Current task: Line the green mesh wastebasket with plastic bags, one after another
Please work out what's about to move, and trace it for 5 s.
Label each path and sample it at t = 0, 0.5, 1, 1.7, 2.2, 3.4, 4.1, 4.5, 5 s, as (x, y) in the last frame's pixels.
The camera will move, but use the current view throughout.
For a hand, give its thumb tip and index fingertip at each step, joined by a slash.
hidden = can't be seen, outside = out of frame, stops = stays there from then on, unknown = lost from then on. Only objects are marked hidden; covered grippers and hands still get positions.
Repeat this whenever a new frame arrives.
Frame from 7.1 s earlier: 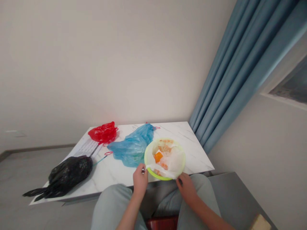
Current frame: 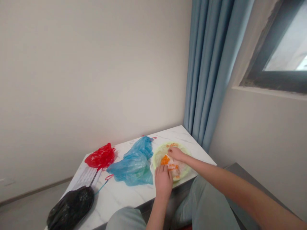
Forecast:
white plastic bag with orange print: (171, 162) (173, 161) (173, 161) (173, 161) (173, 161) (173, 162) (172, 165) (173, 166) (174, 168)
left hand: (168, 171)/(169, 168) (169, 189)/(161, 178) (173, 189)/(167, 177) (173, 189)/(166, 177) (174, 190)/(166, 177) (174, 191)/(165, 178) (164, 185)/(157, 179) unknown

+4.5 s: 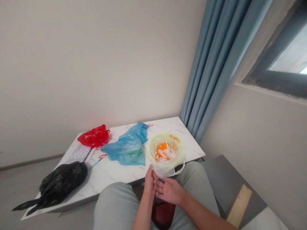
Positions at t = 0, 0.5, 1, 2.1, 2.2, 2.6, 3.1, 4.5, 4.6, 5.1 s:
white plastic bag with orange print: (165, 151) (166, 153) (163, 156) (169, 160) stops
green mesh wastebasket: (165, 151) (166, 153) (163, 155) (169, 160) (170, 161) (171, 160) (169, 157) (169, 161) stops
right hand: (163, 177)/(157, 179) (175, 167)/(174, 168) (186, 157)/(180, 156) (189, 153)/(182, 154) (188, 155)/(183, 155) (189, 160)/(190, 163) (183, 164)/(182, 162) (186, 160)/(187, 160) (187, 160)/(190, 161) (192, 161)/(194, 159)

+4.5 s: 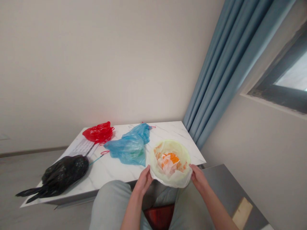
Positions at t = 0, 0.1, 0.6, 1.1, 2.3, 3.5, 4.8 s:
left hand: (152, 166)/(156, 164) (154, 167)/(157, 165) (149, 166)/(149, 165) (142, 163)/(144, 159) (145, 164)/(147, 161) (144, 164)/(140, 156) (145, 165)/(146, 163)
right hand: (188, 165)/(189, 165) (188, 165)/(191, 166) (194, 166)/(196, 164) (186, 168)/(188, 167) (187, 161)/(184, 162) (186, 167)/(184, 170) (196, 160)/(197, 158)

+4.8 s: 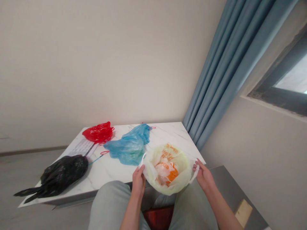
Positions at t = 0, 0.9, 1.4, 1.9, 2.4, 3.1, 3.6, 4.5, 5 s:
white plastic bag with orange print: (168, 169) (170, 169) (171, 170) (170, 168) (170, 167) (163, 158) (164, 158) (169, 157) (166, 154)
green mesh wastebasket: (169, 169) (170, 169) (171, 170) (170, 167) (171, 167) (167, 159) stops
left hand: (145, 165)/(146, 163) (151, 167)/(146, 158) (151, 165)/(150, 162) (150, 166)/(151, 166) (151, 167)/(152, 163) (145, 165)/(141, 161) (144, 157)/(146, 165) (151, 145)/(148, 146) (142, 136)/(143, 135)
right hand: (196, 161)/(196, 159) (194, 166)/(194, 165) (187, 165)/(181, 165) (189, 164)/(185, 163) (184, 157)/(185, 150) (178, 141)/(178, 138) (182, 167)/(184, 162) (195, 156)/(191, 155) (194, 149)/(199, 145)

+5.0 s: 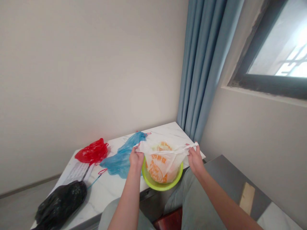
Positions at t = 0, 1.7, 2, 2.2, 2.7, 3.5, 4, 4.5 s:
white plastic bag with orange print: (164, 159) (164, 159) (163, 160) (164, 160) (169, 163) (169, 168) (168, 166) (165, 166)
left hand: (137, 146)/(137, 145) (146, 145)/(145, 143) (139, 149)/(137, 153) (136, 149)/(134, 155) (166, 152)/(170, 147) (169, 159)/(169, 153) (168, 159)/(166, 158) (165, 158)/(167, 159)
right hand: (189, 147)/(194, 142) (185, 141)/(184, 147) unknown

